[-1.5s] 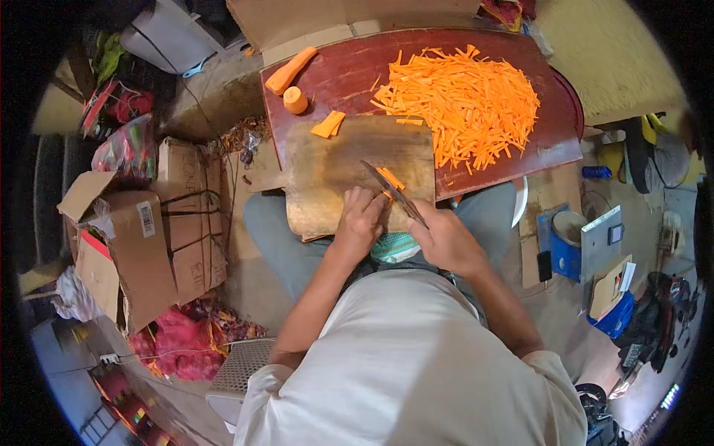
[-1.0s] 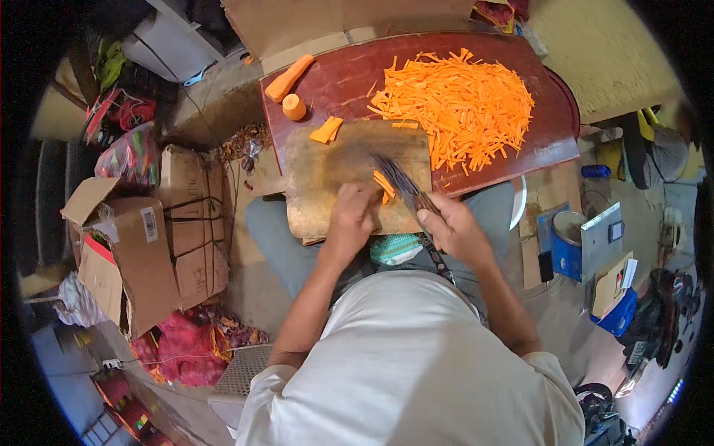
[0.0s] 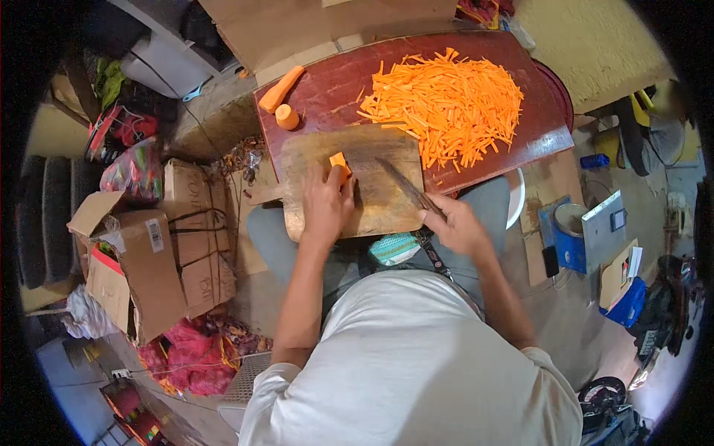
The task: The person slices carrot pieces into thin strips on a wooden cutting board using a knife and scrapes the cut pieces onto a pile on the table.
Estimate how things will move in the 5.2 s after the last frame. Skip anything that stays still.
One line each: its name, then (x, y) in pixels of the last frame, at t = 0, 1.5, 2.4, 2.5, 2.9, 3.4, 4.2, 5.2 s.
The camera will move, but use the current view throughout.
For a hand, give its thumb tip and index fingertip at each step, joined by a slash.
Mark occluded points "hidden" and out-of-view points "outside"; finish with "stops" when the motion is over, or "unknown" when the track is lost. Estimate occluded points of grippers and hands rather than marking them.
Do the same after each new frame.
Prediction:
kitchen knife: (414, 191) (396, 197) (394, 200) (391, 194) (393, 196) (397, 200) (397, 195) (411, 205)
flat carrot slice: (344, 175) (386, 183) (383, 187) (382, 187) (382, 188) (384, 195) (388, 199) hidden
left hand: (351, 181)/(342, 174) (382, 213)/(387, 195) (380, 215)/(385, 192) (379, 214)/(384, 191) (379, 216)/(384, 193) (379, 218)/(384, 195) (378, 214)/(383, 194) (355, 180)/(351, 172)
right hand: (421, 213)/(418, 201) (406, 222)/(409, 212) (401, 218)/(405, 209) (397, 211)/(400, 202) (402, 216)/(406, 205) (410, 223)/(410, 213) (403, 211)/(405, 205) (423, 227)/(424, 221)

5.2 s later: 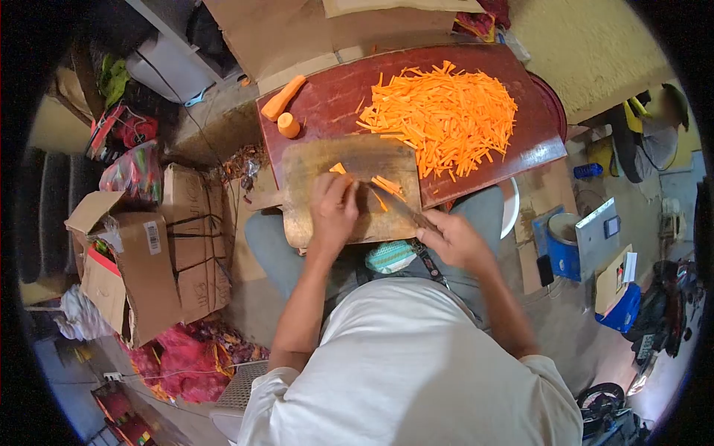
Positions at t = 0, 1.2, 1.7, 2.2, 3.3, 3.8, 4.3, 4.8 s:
kitchen knife: (408, 212) (383, 207) (380, 207) (373, 205) (375, 204) (373, 212) stops
flat carrot slab: (338, 171) (368, 196) (371, 202) (368, 205) (366, 207) (368, 212) stops
left hand: (354, 187)/(350, 179) (369, 208)/(367, 193) (363, 212)/(365, 195) (360, 214)/(363, 200) (359, 220)/(361, 206) (359, 218)/(362, 203) (358, 221)/(360, 207) (358, 228)/(361, 214)
right hand: (420, 233)/(421, 227) (393, 231)/(396, 214) (388, 227)/(393, 217) (383, 226)/(384, 213) (384, 223)/(383, 210) (383, 231)/(383, 221) stops

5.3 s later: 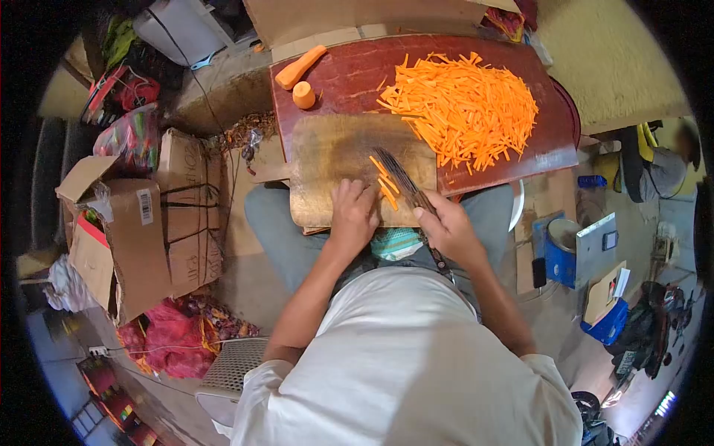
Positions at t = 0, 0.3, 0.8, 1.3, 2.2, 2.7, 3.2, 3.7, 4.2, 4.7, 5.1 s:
kitchen knife: (409, 187) (404, 206) (448, 108) (480, 101) (474, 137) (416, 182) (413, 191) (445, 135) (426, 195) (420, 200) (402, 181)
short peeled carrot chunk: (303, 95) (303, 95) (303, 95) (303, 95) (303, 95) (306, 94) (309, 93) (364, 169) (376, 176) stops
left hand: (374, 202)/(377, 189) (365, 192)/(365, 187) (375, 197)/(375, 190) (384, 179)/(380, 175) (441, 105)/(434, 84) (342, 96)/(335, 74) (315, 105)/(305, 84) (371, 184)/(364, 155) (382, 193)/(380, 168) stops
right hand: (418, 213)/(413, 203) (417, 225)/(416, 215) (458, 121)/(455, 119) (491, 121)/(490, 110) (481, 161)/(484, 152) (433, 217)/(433, 189) (422, 223)/(421, 198) (456, 152)/(456, 144) (436, 223)/(432, 194) (431, 236)/(432, 199) (415, 208)/(414, 186)

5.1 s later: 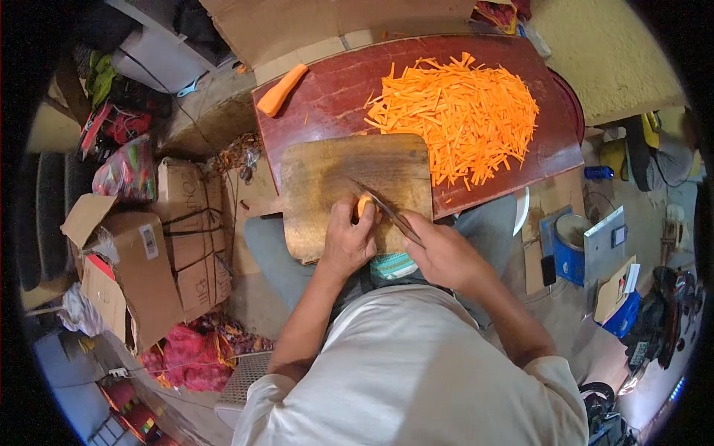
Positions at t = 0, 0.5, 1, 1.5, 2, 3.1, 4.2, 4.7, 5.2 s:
kitchen knife: (392, 214) (400, 214) (399, 225) (389, 211) (400, 223) (392, 214) (385, 212) (390, 232) (389, 215)
left hand: (372, 223)/(373, 202) (373, 222)/(370, 205) (374, 221)/(372, 205) (375, 220)/(369, 206) (371, 227)/(370, 209) (373, 220)/(367, 209) (371, 224)/(367, 211) stops
right hand: (407, 243)/(405, 218) (403, 236)/(400, 206) (420, 265)/(418, 235) (403, 237)/(396, 211) (421, 261)/(418, 229) (398, 239)/(394, 209) (392, 234)/(401, 222) (410, 266)/(413, 247) (398, 239)/(403, 225)

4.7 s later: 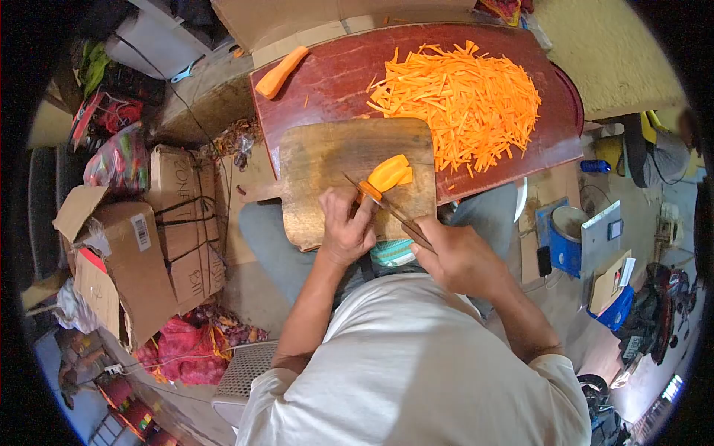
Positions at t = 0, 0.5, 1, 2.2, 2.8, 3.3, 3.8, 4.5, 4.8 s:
kitchen knife: (396, 216) (395, 199) (390, 218) (389, 218) (390, 204) (391, 218) (392, 202) (371, 202) (379, 192)
right hand: (416, 252)/(420, 232) (405, 224)/(409, 210) (409, 254)/(420, 236) (406, 254)/(419, 236) (404, 233)/(410, 218) (406, 251)/(418, 234) (403, 232)/(410, 216) (385, 229)/(396, 214) (393, 215)/(399, 204)

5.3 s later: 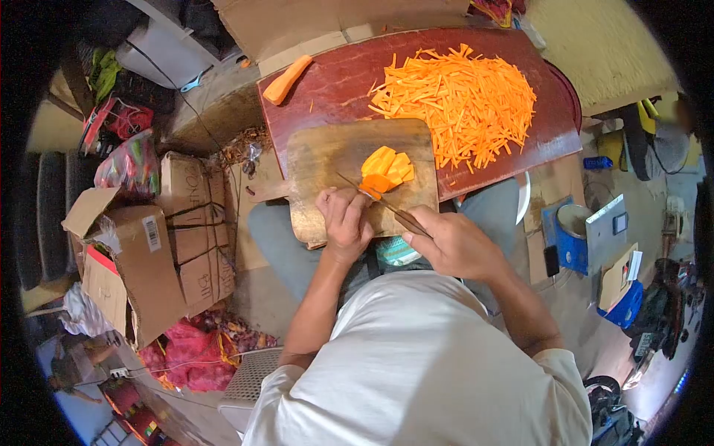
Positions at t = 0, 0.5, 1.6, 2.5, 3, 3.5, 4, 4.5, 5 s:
kitchen knife: (393, 210) (394, 208) (391, 204) (381, 208) (384, 194) (449, 179) (410, 181) (408, 169) (407, 168)
bunch of wide carrot slices: (387, 168) (387, 168) (387, 168) (387, 168) (387, 168) (391, 167) (386, 150) (379, 132) (377, 126)
left hand: (361, 214)/(364, 197) (361, 213)/(365, 196) (362, 210)/(365, 197) (361, 215)/(363, 199) (378, 205)/(366, 191) (384, 195)/(375, 164) (369, 176)/(366, 146) (360, 149)/(355, 122) (353, 120)/(350, 98)
right hand: (407, 238)/(417, 225) (408, 239)/(420, 226) (409, 230)/(419, 221) (397, 234)/(408, 222) (385, 209)/(391, 200) (456, 203)/(449, 204) (413, 193)/(415, 206) (413, 180)/(415, 191) (416, 179)/(416, 184)

